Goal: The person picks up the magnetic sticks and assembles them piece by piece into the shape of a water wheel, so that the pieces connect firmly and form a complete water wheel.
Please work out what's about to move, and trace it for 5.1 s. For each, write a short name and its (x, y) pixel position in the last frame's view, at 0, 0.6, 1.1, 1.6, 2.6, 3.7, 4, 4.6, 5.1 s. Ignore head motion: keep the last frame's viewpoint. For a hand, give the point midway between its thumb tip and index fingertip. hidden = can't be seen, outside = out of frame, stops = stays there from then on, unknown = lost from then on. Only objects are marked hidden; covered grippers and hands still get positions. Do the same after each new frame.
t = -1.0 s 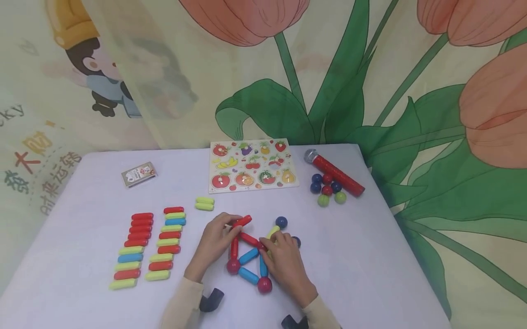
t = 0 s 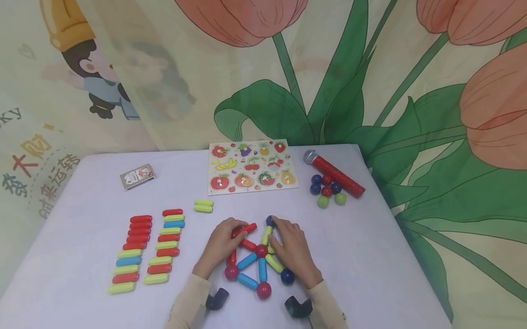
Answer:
red magnetic stick: (233, 256) (232, 258) (232, 253) (231, 255) (241, 279) (241, 279) (241, 279) (236, 284) (235, 284)
red magnetic stick: (247, 229) (248, 227) (247, 228) (246, 229) (228, 252) (228, 256) (228, 256) (224, 261) (224, 253)
yellow-green magnetic stick: (203, 208) (203, 208) (206, 211) (209, 213) (238, 222) (246, 225) (246, 226) (242, 228) (242, 230)
left hand: (246, 232) (246, 230) (218, 211) (209, 215) (239, 226) (244, 228) (244, 228) (246, 229) (231, 216)
right hand: (270, 228) (258, 228) (261, 250) (257, 260) (253, 255) (264, 226) (259, 227) (253, 232) (254, 243)

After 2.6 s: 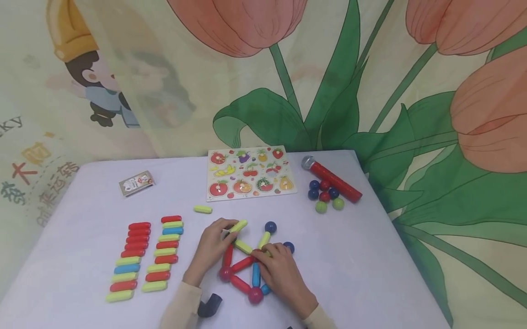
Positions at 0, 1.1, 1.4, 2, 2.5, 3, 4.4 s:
red magnetic stick: (240, 284) (240, 284) (240, 285) (235, 289) (234, 289) (234, 287) (267, 290)
red magnetic stick: (227, 257) (227, 261) (227, 262) (223, 266) (223, 258) (225, 256) (239, 282)
yellow-green magnetic stick: (237, 227) (244, 230) (245, 230) (241, 233) (241, 235) (243, 233) (231, 254)
yellow-green magnetic stick: (203, 209) (203, 209) (203, 209) (203, 209) (203, 209) (207, 212) (247, 226)
left hand: (238, 231) (243, 233) (243, 232) (244, 234) (230, 221) (208, 214) (246, 228)
right hand: (252, 260) (263, 231) (258, 232) (252, 237) (253, 248) (251, 264) (254, 262)

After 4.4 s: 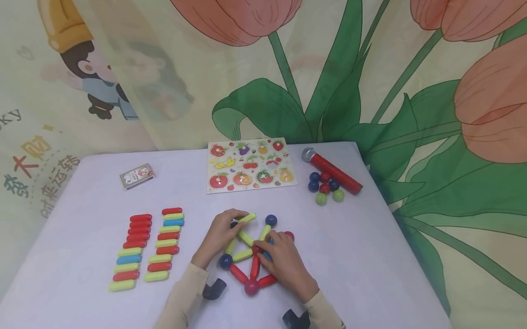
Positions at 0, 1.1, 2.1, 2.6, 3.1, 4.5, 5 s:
magnetic stick and ball wheel assembly: (257, 249) (258, 250) (256, 251) (257, 249) (259, 238) (258, 236) (259, 246)
red magnetic stick: (239, 273) (239, 276) (239, 277) (239, 277) (256, 269) (260, 268) (265, 279)
yellow-green magnetic stick: (231, 246) hidden hidden (229, 249) (232, 250) (235, 252) (237, 270)
yellow-green magnetic stick: (246, 218) (248, 223) (248, 223) (247, 225) (237, 222) (235, 225) (231, 242)
yellow-green magnetic stick: (156, 276) (156, 276) (156, 276) (156, 276) (156, 276) (213, 225) (246, 214)
left hand: (246, 221) (248, 225) (247, 225) (239, 228) (230, 231) (213, 227) (247, 215)
right hand: (254, 254) (264, 227) (256, 234) (254, 264) (258, 252) (254, 241) (254, 251)

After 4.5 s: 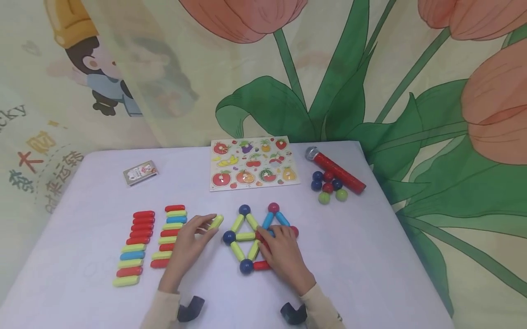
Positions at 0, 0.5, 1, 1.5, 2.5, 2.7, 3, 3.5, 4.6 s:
magnetic stick and ball wheel assembly: (261, 235) (261, 245) (261, 247) (260, 247) (261, 246) (260, 247) (261, 246) (260, 247) (252, 237)
red magnetic stick: (262, 266) (267, 278) (269, 280) (269, 278) (272, 277) (271, 277) (271, 277) (272, 277) (276, 250)
yellow-green magnetic stick: (237, 250) (240, 268) (241, 271) (241, 271) (241, 271) (241, 272) (241, 270) (241, 271) (251, 267)
yellow-green magnetic stick: (238, 223) (234, 240) (234, 244) (233, 246) (232, 247) (232, 247) (232, 247) (232, 245) (226, 251)
yellow-green magnetic stick: (216, 223) (249, 212) (252, 217) (252, 218) (251, 218) (251, 218) (251, 220) (251, 220) (229, 222)
left hand: (216, 225) (250, 214) (253, 219) (252, 220) (252, 221) (252, 222) (252, 222) (245, 224) (221, 235)
right hand: (256, 239) (256, 250) (257, 250) (257, 245) (260, 216) (260, 216) (259, 216) (264, 242) (285, 239)

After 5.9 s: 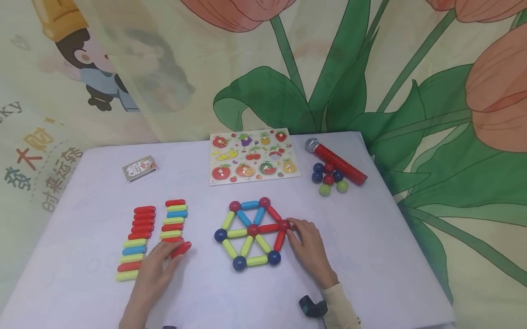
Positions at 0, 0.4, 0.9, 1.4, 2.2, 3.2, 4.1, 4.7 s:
red magnetic stick: (181, 249) (241, 223) (254, 225) (254, 226) hidden (253, 230) stops
green magnetic ball: (324, 190) (324, 190) (324, 190) (321, 193) (254, 221) stops
yellow-green magnetic stick: (165, 250) (165, 250) (165, 250) (165, 250) (165, 250) (165, 250) (200, 235) (276, 212)
left hand: (185, 251) (243, 230) (255, 229) (255, 229) (254, 228) (235, 228) (204, 236) (260, 220)
right hand: (286, 227) (286, 228) (291, 222) (316, 194) (249, 223) (298, 213) (287, 213) (275, 213)

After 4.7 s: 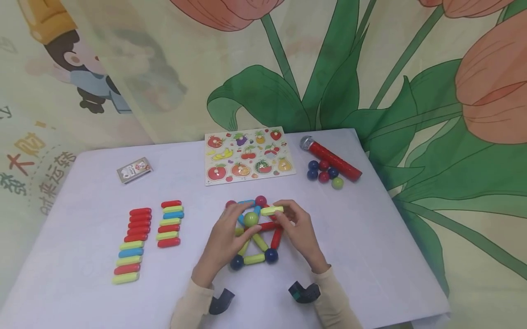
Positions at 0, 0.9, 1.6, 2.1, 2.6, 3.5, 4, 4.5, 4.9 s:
red magnetic stick: (169, 242) (169, 242) (177, 244) (241, 227) (287, 216) (283, 218) stops
green magnetic ball: (338, 183) (338, 183) (338, 183) (338, 183) (338, 183) (338, 183) (338, 183) (338, 190) (324, 204)
left hand: (256, 219) (231, 220) (172, 248) (235, 231) (251, 228) (260, 219) stops
right hand: (272, 211) (281, 210) (296, 216) (279, 224) (284, 216) (279, 220) (329, 186) (334, 188) (320, 201)

